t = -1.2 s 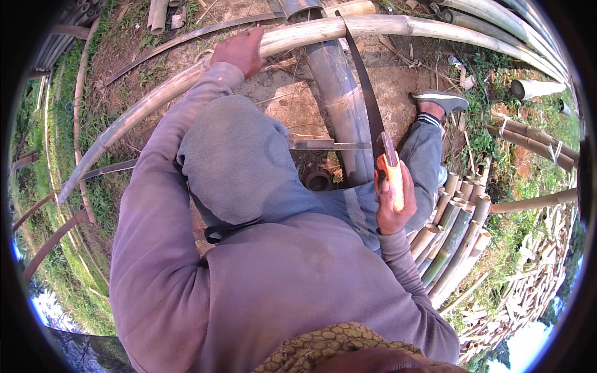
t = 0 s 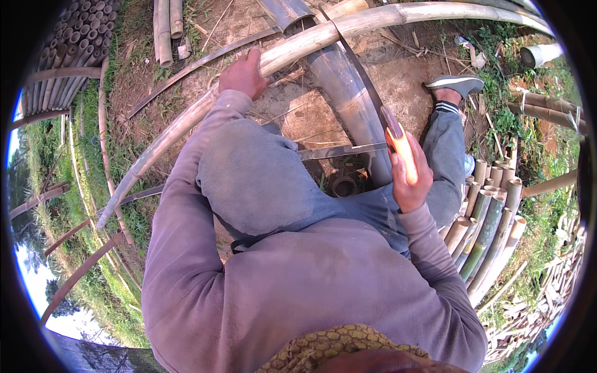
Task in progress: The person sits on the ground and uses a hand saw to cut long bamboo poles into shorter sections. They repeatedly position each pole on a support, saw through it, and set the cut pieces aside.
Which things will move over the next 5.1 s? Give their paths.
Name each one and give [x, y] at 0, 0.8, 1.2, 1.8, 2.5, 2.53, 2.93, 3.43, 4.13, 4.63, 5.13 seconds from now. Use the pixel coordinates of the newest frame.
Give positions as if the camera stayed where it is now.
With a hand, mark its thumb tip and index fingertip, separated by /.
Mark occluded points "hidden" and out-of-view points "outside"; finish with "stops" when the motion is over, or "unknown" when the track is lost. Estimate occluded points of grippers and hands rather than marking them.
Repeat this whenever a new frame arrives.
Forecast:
hand saw with orange handle: [381, 107] [381, 102] [339, 25] [346, 34] [380, 132] [382, 136] [365, 87] [365, 88] [358, 70] [364, 75] [411, 79]
long pale bamboo pole: [285, 53] [287, 60] [293, 58] [290, 52] [285, 58] [285, 60] [287, 50] [288, 53] [295, 68] [293, 67] [241, 102]
left hand: [267, 78]/[257, 58] [275, 83]/[264, 58] [279, 84]/[268, 60] [277, 80]/[262, 54] [271, 86]/[256, 64] [271, 86]/[257, 65] [270, 78]/[258, 54] [271, 85]/[257, 62] [281, 94]/[267, 69] [277, 93]/[264, 68] [196, 115]/[167, 122]
right hand: [393, 149]/[405, 128] [399, 151]/[412, 126] [358, 56]/[366, 39] [360, 71]/[370, 56] [388, 167]/[402, 145] [391, 175]/[405, 153] [378, 133]/[391, 111] [379, 136]/[391, 113] [371, 115]/[383, 94] [377, 124]/[392, 102] [384, 139]/[400, 115]

